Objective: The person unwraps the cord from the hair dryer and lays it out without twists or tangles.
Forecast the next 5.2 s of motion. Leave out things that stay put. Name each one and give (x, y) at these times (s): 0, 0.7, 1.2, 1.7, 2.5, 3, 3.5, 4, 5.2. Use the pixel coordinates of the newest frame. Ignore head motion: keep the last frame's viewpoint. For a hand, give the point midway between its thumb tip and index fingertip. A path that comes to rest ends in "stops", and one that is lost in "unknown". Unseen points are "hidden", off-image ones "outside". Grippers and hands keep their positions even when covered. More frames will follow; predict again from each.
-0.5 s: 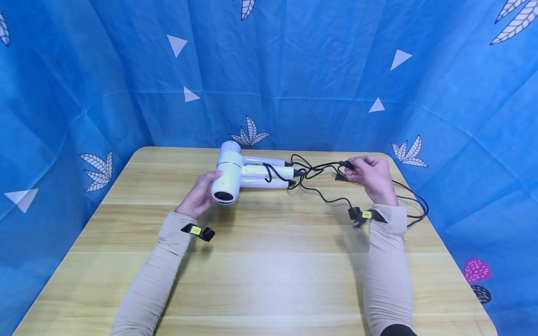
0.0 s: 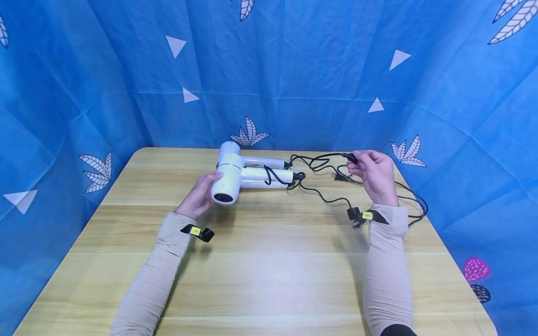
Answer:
right hand: (351, 153) (358, 148) (360, 152) (354, 165) (336, 183) (332, 177) (338, 164) (347, 153) (375, 142)

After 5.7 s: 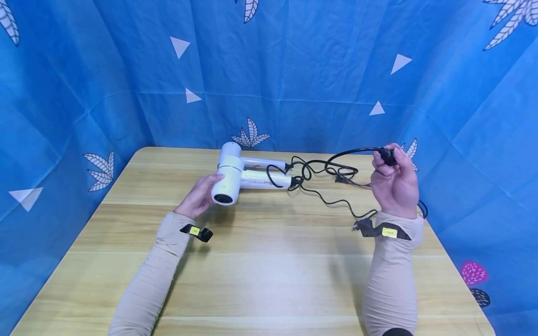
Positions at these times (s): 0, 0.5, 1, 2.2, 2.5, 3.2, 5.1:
white hair dryer with black cord: (235, 179) (234, 177) (234, 175) (232, 172) (232, 172) (236, 175) (232, 217)
left hand: (220, 176) (219, 175) (216, 174) (214, 172) (215, 172) (219, 175) (218, 215)
right hand: (389, 151) (399, 168) (378, 184) (339, 171) (339, 167) (346, 153) unknown

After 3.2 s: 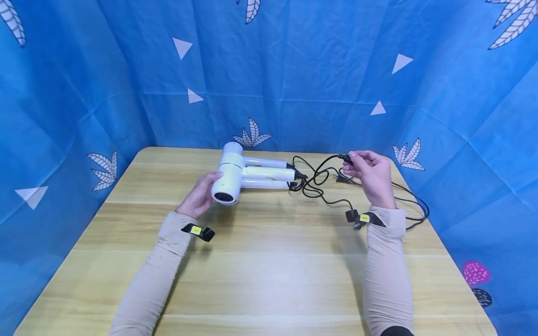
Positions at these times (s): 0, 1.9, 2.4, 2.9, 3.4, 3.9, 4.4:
white hair dryer with black cord: (237, 175) (233, 217) (233, 217) (232, 219) stops
left hand: (220, 176) (220, 215) (216, 212) (214, 218) (216, 219) (211, 217) (198, 191)

